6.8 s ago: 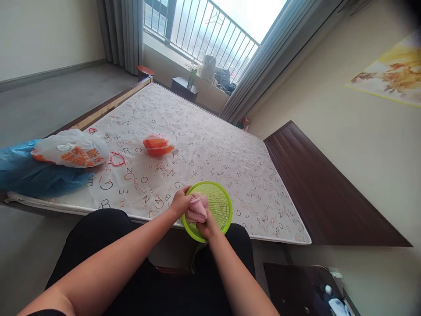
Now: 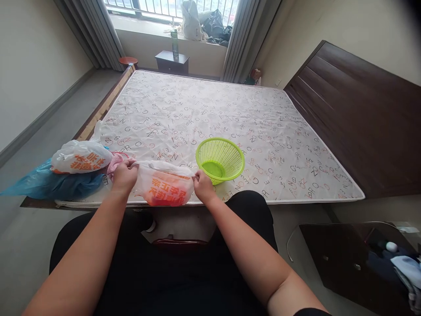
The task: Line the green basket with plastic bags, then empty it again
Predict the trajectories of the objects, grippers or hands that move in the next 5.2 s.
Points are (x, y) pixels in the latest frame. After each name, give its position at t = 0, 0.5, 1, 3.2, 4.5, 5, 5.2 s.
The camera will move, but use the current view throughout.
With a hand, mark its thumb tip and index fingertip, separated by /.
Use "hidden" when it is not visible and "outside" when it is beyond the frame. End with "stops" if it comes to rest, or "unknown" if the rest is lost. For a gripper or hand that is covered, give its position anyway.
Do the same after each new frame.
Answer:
white plastic bag with orange print: (165, 184) (174, 190) (168, 187) (164, 192) (176, 172) (168, 191) (167, 194)
red plastic bag: hidden hidden hidden (154, 181) (161, 183) (140, 154) (147, 158)
left hand: (141, 168)/(140, 163) (173, 183)/(173, 177) (128, 159)/(122, 156) (158, 183)/(155, 182) (163, 173)/(168, 172) (137, 156)/(140, 153) (148, 160)/(147, 158)
right hand: (194, 177)/(194, 178) (189, 181)/(188, 177) (195, 175)/(197, 176) (184, 185)/(183, 185) (187, 183)/(191, 171) (179, 196)/(184, 185) (179, 194)/(184, 185)

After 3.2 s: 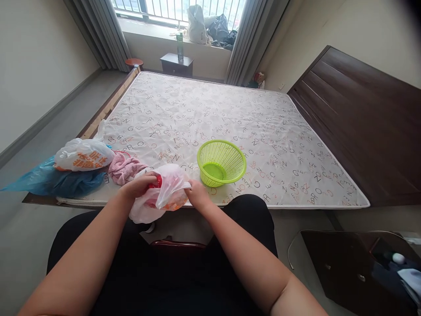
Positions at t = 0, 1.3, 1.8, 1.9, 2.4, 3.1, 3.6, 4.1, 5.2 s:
white plastic bag with orange print: (164, 193) (176, 173) (168, 192) (166, 195) (161, 213) (163, 208) (169, 191) (174, 177) (168, 169)
red plastic bag: (155, 182) (161, 184) (142, 154) (149, 158) (148, 155) (165, 168) hidden hidden hidden
left hand: (158, 184)/(156, 183) (163, 174)/(168, 172) (139, 156)/(141, 153) (149, 161)/(148, 158) (146, 159)/(144, 158) (146, 158)/(150, 158) (142, 155)/(147, 158) (154, 165)/(151, 163) (140, 163)/(136, 161)
right hand: (185, 186)/(183, 186) (187, 185)/(192, 172) (179, 197)/(184, 186) (179, 196)/(184, 186) (175, 209)/(175, 208) (180, 194)/(175, 190) unknown

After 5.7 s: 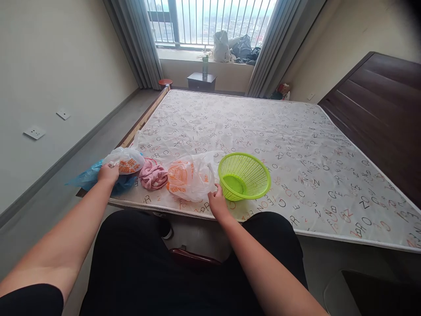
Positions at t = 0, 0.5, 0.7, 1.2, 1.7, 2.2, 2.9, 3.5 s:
white plastic bag with orange print: (125, 161) (113, 169) (149, 211) (192, 243) (201, 249) (201, 244) (202, 251) (203, 241)
left hand: (120, 165)/(116, 166) (94, 169)/(101, 169) (141, 224)/(145, 217) (166, 244)/(178, 229) (190, 234)/(190, 233) (174, 221)/(176, 219) (186, 232)/(195, 226) (170, 213)/(173, 210)
right hand: (210, 192)/(214, 184) (215, 195)/(217, 187) (191, 213)/(198, 194) (206, 227)/(201, 222) (211, 236)/(208, 239) (224, 229)/(222, 215) (208, 233)/(206, 229) (233, 218)/(235, 211)

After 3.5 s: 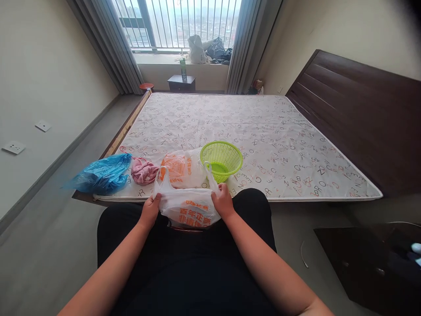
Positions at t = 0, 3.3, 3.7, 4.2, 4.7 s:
white plastic bag with orange print: (188, 206) (192, 207) (190, 204) (180, 199) (176, 199)
bunch of blue and white plastic bags: hidden (200, 186) (185, 154) (171, 111) (165, 158)
left hand: (161, 193)/(164, 194) (165, 191)/(169, 193) (161, 191)/(167, 194) (157, 190)/(165, 192) (153, 189)/(162, 191)
right hand: (214, 192)/(215, 187) (209, 170)/(211, 168) (191, 124)/(186, 131) (178, 91)/(171, 97) (165, 154)/(167, 154)

